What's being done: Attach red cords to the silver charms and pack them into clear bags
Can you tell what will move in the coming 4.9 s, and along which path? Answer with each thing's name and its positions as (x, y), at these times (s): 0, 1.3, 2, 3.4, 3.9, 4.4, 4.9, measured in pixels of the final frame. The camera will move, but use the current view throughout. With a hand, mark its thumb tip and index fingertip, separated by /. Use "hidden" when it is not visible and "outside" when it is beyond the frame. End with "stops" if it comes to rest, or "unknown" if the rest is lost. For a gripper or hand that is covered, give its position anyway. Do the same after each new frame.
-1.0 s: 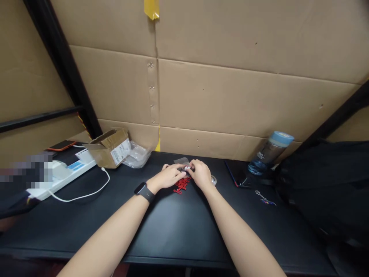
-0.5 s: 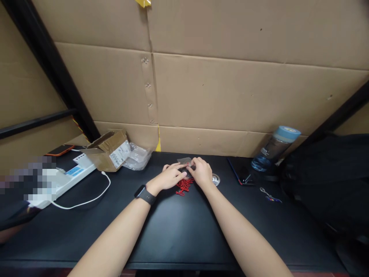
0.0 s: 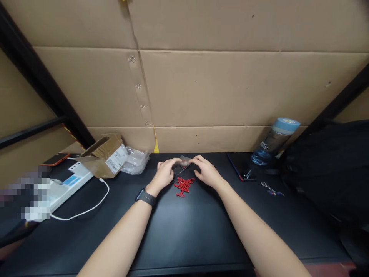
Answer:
clear plastic bag with silver charms: (182, 165) (185, 168) (171, 160) (170, 157) stops
round silver charm: hidden hidden hidden (197, 166) (188, 168) stops
left hand: (170, 171)/(182, 160) (177, 164)/(179, 162) (169, 162)/(166, 166) (189, 168)/(189, 170) (186, 167)/(186, 168) (184, 166)/(184, 169) (186, 169)/(186, 167)
right hand: (196, 169)/(189, 163) (193, 170)/(186, 168) (199, 162)/(196, 160) (197, 174)/(194, 161) (187, 177)/(186, 163) (190, 173)/(189, 161) (190, 175)/(189, 162)

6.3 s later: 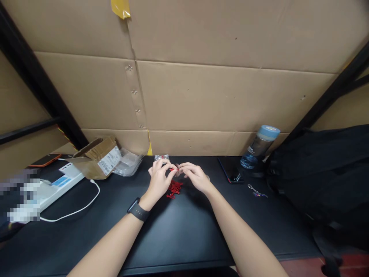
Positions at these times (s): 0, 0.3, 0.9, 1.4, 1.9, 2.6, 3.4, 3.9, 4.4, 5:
clear plastic bag: hidden hidden hidden hidden (129, 156) (156, 153) (173, 161) stops
round silver charm: (178, 169) (181, 171) (181, 173) (175, 174) (193, 170) (196, 171) (196, 171) (196, 171) hidden hidden
round silver charm: hidden hidden hidden hidden hidden (203, 180) (203, 178) (204, 169) (180, 169) (177, 169)
short red cord: (172, 170) (175, 173) (176, 173) (182, 173) (195, 168) hidden hidden hidden hidden hidden
left hand: (176, 170)/(176, 171) (177, 172)/(178, 173) (177, 175)/(179, 169) (179, 180)/(179, 169) (138, 158)/(136, 156) (162, 160)/(163, 159) (183, 185)/(182, 184) (179, 181)/(179, 183) (177, 169)/(177, 169) (175, 170)/(177, 171)
right hand: (181, 171)/(178, 174) (181, 173)/(179, 175) (183, 175)/(182, 177) (187, 174)/(186, 175) (197, 168)/(197, 171) (201, 171)/(201, 172) (205, 186)/(202, 179) (201, 176)/(197, 167) (182, 177)/(179, 163) (179, 178)/(178, 164)

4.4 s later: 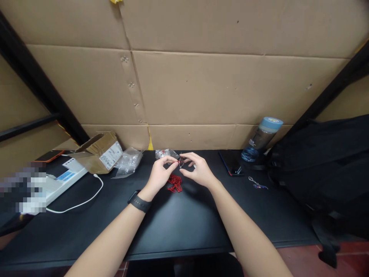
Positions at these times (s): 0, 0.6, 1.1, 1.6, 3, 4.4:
round silver charm: (180, 162) (178, 163) (178, 161) (187, 172) (177, 162) (179, 164)
right hand: (183, 171)/(180, 156) (179, 171)/(178, 157) (181, 165)/(181, 164) (188, 169)/(188, 172) (187, 162)/(188, 163) (183, 162)/(181, 156)

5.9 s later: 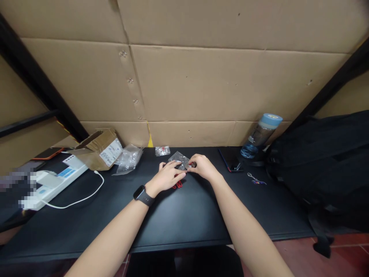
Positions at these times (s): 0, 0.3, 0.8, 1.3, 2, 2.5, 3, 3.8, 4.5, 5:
clear plastic bag: (179, 160) (179, 160) (181, 161) (184, 162) (182, 161) (183, 156) (181, 161) (179, 162) (174, 150) (176, 149)
left hand: (184, 174)/(186, 175) (184, 175)/(187, 176) (184, 177)/(189, 176) (183, 173)/(183, 177) (176, 163)/(177, 163) (176, 161)/(177, 163) (175, 161)/(178, 160) (175, 162)/(173, 166) (173, 168)/(175, 169) (175, 172)/(175, 173)
right hand: (189, 170)/(188, 166) (192, 170)/(187, 166) (190, 167)/(188, 163) (186, 161)/(188, 158) (189, 161)/(187, 162) (189, 159)/(189, 161) (188, 162)/(183, 161) (185, 164)/(181, 157) (180, 153)/(176, 152) (197, 170)/(193, 162)

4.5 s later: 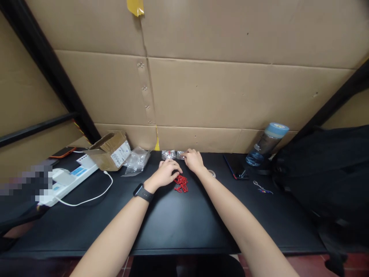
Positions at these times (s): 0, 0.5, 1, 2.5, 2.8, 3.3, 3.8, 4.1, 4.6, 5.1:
round silver charm: hidden (208, 171) (211, 173) (190, 169) (191, 168) (192, 167) (193, 169) (193, 169) (196, 178) (197, 175)
short red cord: hidden hidden (185, 174) hidden (186, 169) (186, 169) (188, 170) (190, 166) (196, 174) (197, 174)
left hand: (179, 172)/(181, 174) (182, 176)/(181, 177) (183, 174)/(185, 175) (186, 167)/(188, 168) (187, 168)/(188, 168) (187, 168)/(188, 169) (190, 170)/(189, 170) (187, 166)/(189, 167) (190, 179)/(194, 174) (185, 190)/(189, 188)
right hand: (186, 158)/(181, 156) (203, 175)/(199, 167) (210, 180)/(205, 173) (189, 178)/(192, 163) (190, 178)/(193, 163) (190, 176)/(192, 172) (193, 173)/(191, 175) (195, 173)/(193, 175) (199, 175)/(199, 177) (206, 180)/(202, 170)

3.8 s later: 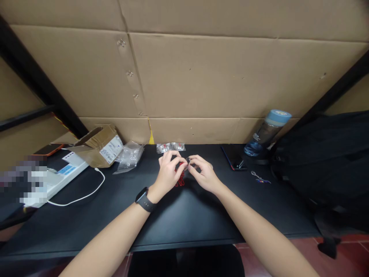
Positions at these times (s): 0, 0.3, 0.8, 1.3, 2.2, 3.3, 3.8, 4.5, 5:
round silver charm: (188, 163) (188, 163) (192, 171) (192, 169) (192, 169) (192, 169) (192, 169) hidden hidden
round silver charm: hidden hidden hidden (206, 167) (203, 161) (185, 164) (186, 165) (191, 168) (192, 171)
short red cord: (183, 163) (186, 159) (192, 167) (193, 167) (193, 167) hidden hidden hidden hidden
short red cord: hidden hidden hidden hidden (182, 171) (182, 164) (187, 166) (193, 168) (193, 171)
left hand: (185, 163)/(185, 164) (182, 160)/(185, 160) (186, 172)/(190, 167) (181, 183)/(185, 182) (183, 173)/(181, 174) (183, 165)/(185, 166) (184, 165)/(185, 167) (186, 167)/(188, 164) (192, 177)/(194, 175)
right hand: (189, 166)/(187, 168) (190, 166)/(189, 168) (195, 168)/(195, 170) (203, 172)/(199, 162) (203, 167)/(199, 159) (186, 173)/(187, 159) (190, 167)/(188, 169) (196, 173)/(197, 175) (195, 173)/(196, 176)

